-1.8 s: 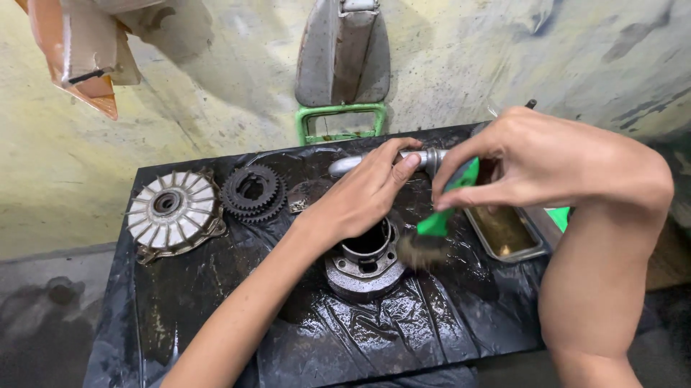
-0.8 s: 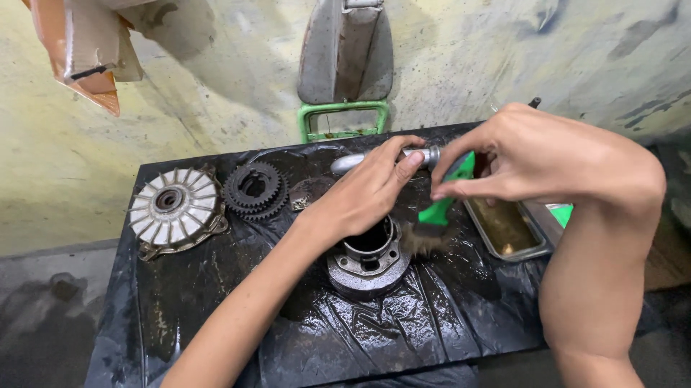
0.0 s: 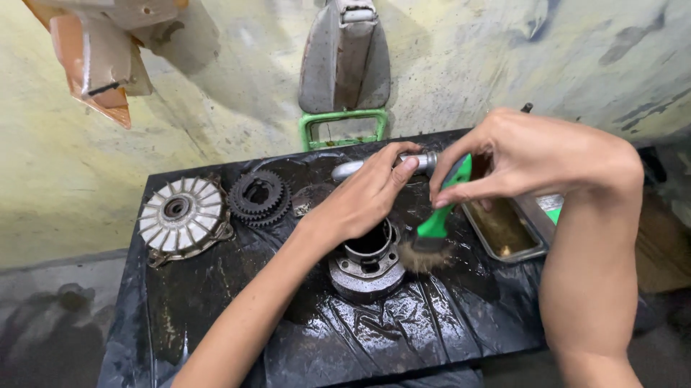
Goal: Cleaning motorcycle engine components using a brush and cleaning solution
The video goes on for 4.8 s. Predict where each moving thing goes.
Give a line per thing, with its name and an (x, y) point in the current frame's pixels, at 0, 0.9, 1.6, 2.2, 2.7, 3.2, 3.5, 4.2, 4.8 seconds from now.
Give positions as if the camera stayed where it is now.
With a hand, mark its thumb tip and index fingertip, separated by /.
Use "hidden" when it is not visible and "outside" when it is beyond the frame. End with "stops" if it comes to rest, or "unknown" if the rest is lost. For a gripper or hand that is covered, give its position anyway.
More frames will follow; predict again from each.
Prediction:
green-handled paintbrush with dirty bristles: (437, 220) (438, 207) (439, 211) (447, 192) (437, 202) (438, 224) (438, 212) (440, 215) (437, 202)
right hand: (442, 207)/(434, 199) (437, 196)/(434, 186) (442, 200)/(435, 190) (443, 185)/(447, 169) (431, 198)/(431, 184) (436, 214)/(429, 209) (433, 204)/(429, 197) (436, 209)/(431, 203) (425, 194)/(429, 189)

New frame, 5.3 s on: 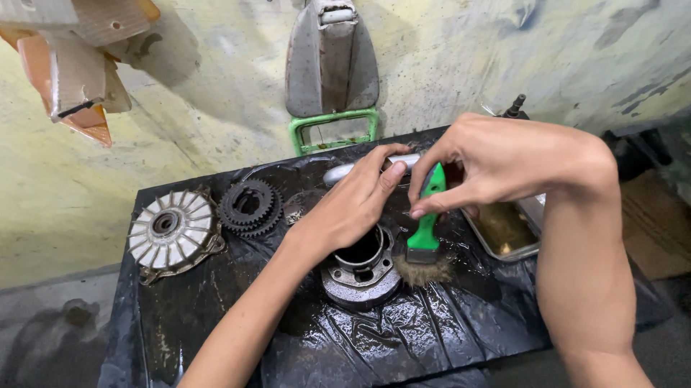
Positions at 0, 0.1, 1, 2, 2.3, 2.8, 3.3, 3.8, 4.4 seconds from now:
green-handled paintbrush with dirty bristles: (426, 224) (424, 211) (425, 202) (429, 200) (425, 200) (428, 196) (430, 202) (437, 209) (443, 216)
right hand: (419, 219)/(414, 217) (410, 202)/(412, 196) (411, 195)/(414, 186) (414, 193)/(419, 186) (412, 188)/(416, 183) (415, 186)/(419, 178) (418, 195)/(419, 187) (422, 196)/(416, 196) (439, 219)/(437, 196)

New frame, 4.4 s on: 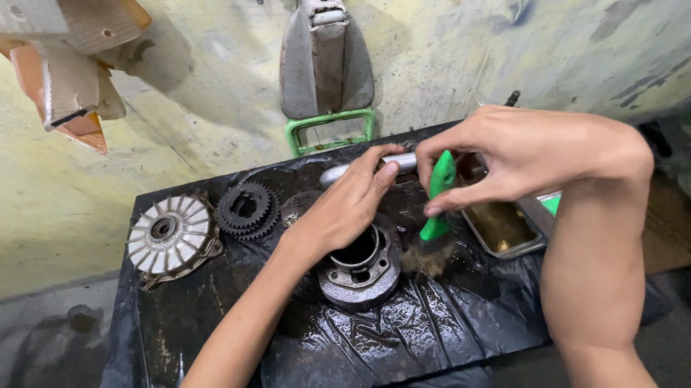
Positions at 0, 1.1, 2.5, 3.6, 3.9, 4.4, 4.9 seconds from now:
green-handled paintbrush with dirty bristles: (437, 216) (414, 225) (420, 215) (420, 212) (423, 225) (427, 195) (423, 195)
right hand: (433, 218)/(431, 195) (406, 222)/(412, 221) (440, 205)/(419, 217) (461, 200)/(418, 216) (443, 218)/(424, 231) (455, 184)/(422, 199) (445, 187)/(422, 195)

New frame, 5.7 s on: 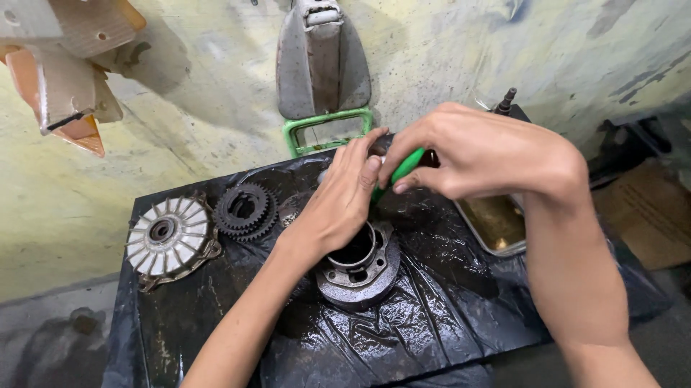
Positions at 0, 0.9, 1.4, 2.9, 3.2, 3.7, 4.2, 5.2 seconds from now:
green-handled paintbrush with dirty bristles: (397, 175) (405, 170) (393, 170) (428, 205) (405, 170) (395, 168) (405, 167) (423, 202)
left hand: (374, 158)/(385, 131) (384, 165)/(380, 123) (370, 160)/(374, 118) (381, 166)/(370, 109) (382, 167)/(370, 110) (377, 176)/(364, 104) (385, 173)/(375, 110) (387, 174)/(369, 110)
right hand: (405, 183)/(381, 184) (405, 188)/(392, 188) (392, 187)/(378, 185) (446, 202)/(425, 210) (403, 188)/(382, 187) (388, 188)/(369, 188) (407, 180)/(379, 182) (442, 197)/(426, 204)

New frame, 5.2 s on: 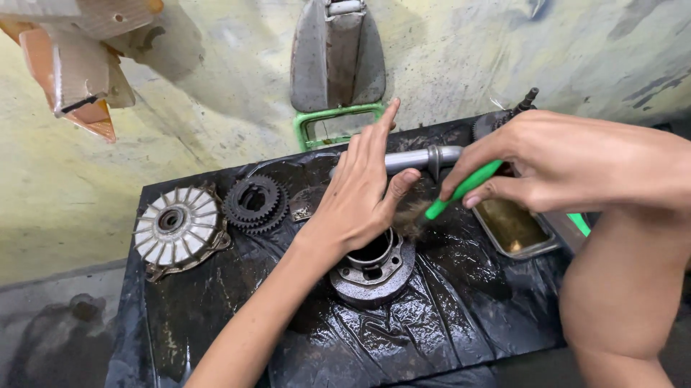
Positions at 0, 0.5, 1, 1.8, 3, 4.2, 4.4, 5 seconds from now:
green-handled paintbrush with dirty bristles: (445, 200) (436, 195) (436, 197) (430, 184) (478, 273) (495, 266) (497, 238) (490, 248)
right hand: (466, 196)/(447, 203) (469, 191)/(432, 202) (467, 190)/(429, 203) (428, 205)/(419, 185) (528, 279)/(513, 287) (553, 260)/(534, 259) (545, 237)/(533, 237) (545, 250)/(524, 246)

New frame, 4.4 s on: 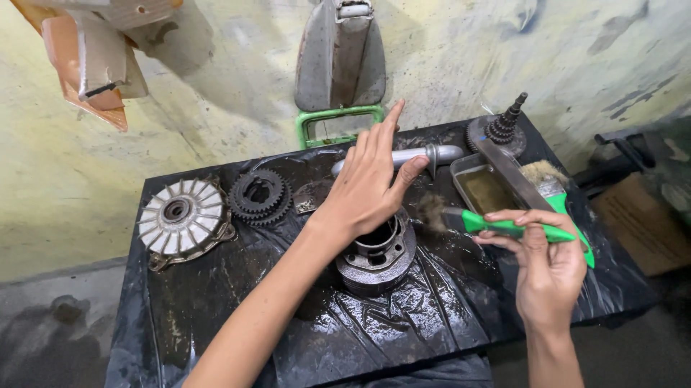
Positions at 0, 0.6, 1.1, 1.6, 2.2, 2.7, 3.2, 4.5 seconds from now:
green-handled paintbrush with dirty bristles: (491, 225) (486, 232) (487, 233) (491, 254) (490, 238) (484, 260) (486, 264) (481, 272)
right hand: (534, 223)/(524, 224) (535, 232)/(516, 230) (528, 236)/(514, 231) (544, 245)/(525, 244) (539, 241)/(526, 238) (538, 253)/(520, 253) (544, 253)/(529, 253) (539, 266)/(532, 261)

